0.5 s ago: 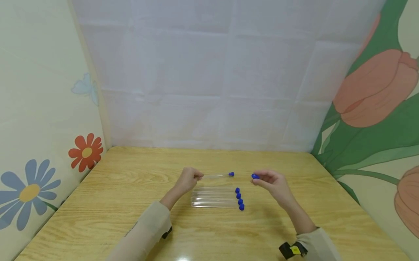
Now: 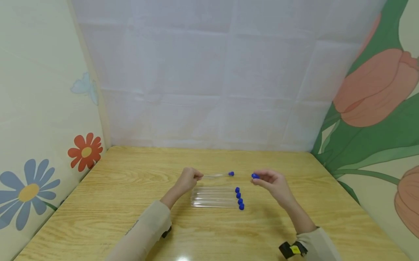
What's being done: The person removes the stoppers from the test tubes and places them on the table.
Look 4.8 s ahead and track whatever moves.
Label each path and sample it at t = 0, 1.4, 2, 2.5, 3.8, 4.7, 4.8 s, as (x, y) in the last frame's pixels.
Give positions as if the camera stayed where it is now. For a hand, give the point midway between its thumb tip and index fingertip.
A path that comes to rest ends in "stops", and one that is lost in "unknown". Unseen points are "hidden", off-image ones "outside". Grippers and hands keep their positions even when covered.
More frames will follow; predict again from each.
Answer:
blue stopper: (255, 176) (253, 177) (254, 177) (253, 177) (242, 171) (239, 182) (238, 183)
left hand: (203, 179) (203, 185) (203, 185) (202, 184) (197, 183) stops
right hand: (258, 179) (257, 179) (257, 179) (256, 179) (244, 174) (242, 184) (242, 185)

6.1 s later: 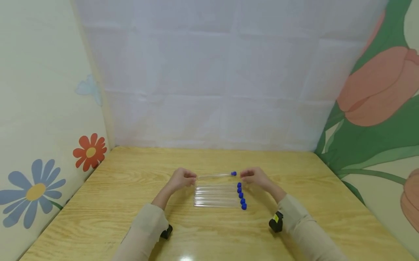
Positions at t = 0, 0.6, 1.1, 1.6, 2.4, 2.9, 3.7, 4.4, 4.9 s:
clear test tube: (215, 175) (215, 175) (215, 175) (215, 175) (215, 175) (216, 175) (216, 174) (213, 171) (215, 164)
blue stopper: (234, 173) (234, 173) (234, 173) (234, 173) (234, 173) (234, 173) (234, 174) (231, 171) (233, 161)
left hand: (199, 180) (206, 167) (209, 167) (212, 169) (211, 175) (211, 178) (212, 177) (210, 171) (208, 165)
right hand: (246, 178) (246, 171) (244, 171) (247, 171) (245, 174) (246, 174) (246, 175) (247, 172) (251, 167)

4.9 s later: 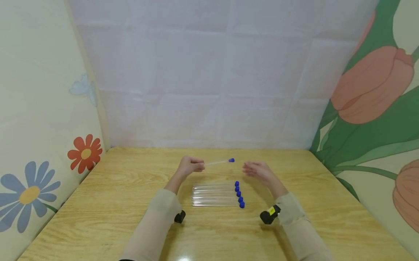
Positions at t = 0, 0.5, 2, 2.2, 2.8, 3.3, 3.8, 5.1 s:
clear test tube: (214, 163) (224, 163) (231, 172) (231, 172) (231, 172) (231, 172) (230, 173) (227, 170)
blue stopper: (232, 160) (243, 162) (254, 170) stops
left hand: (206, 164) (212, 165) (215, 174) (215, 174) (215, 174) (215, 174) (213, 174) (213, 170)
right hand: (249, 165) (254, 160) (254, 173) (254, 173) (253, 173) (253, 174) (253, 174) (258, 172)

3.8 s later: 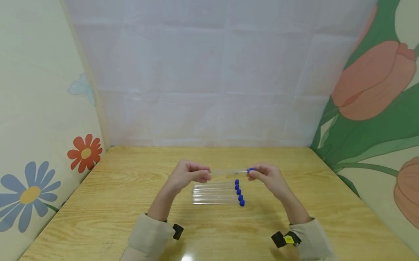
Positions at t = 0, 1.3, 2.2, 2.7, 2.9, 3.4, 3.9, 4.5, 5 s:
clear test tube: (227, 172) (225, 169) (222, 172) (219, 174) (218, 175) (217, 175) (216, 178) stops
left hand: (212, 172) (212, 169) (210, 172) (208, 174) (206, 175) (206, 176) (203, 179) stops

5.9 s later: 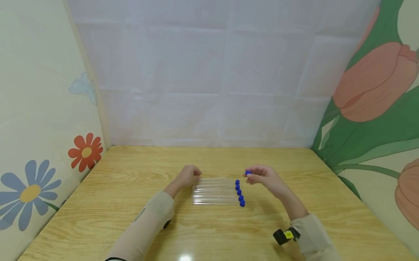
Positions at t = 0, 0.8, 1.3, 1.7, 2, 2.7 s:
blue stopper: (248, 173) (242, 167) (240, 169) (239, 174) (238, 176) (238, 177)
right hand: (250, 175) (245, 169) (243, 171) (242, 176) stops

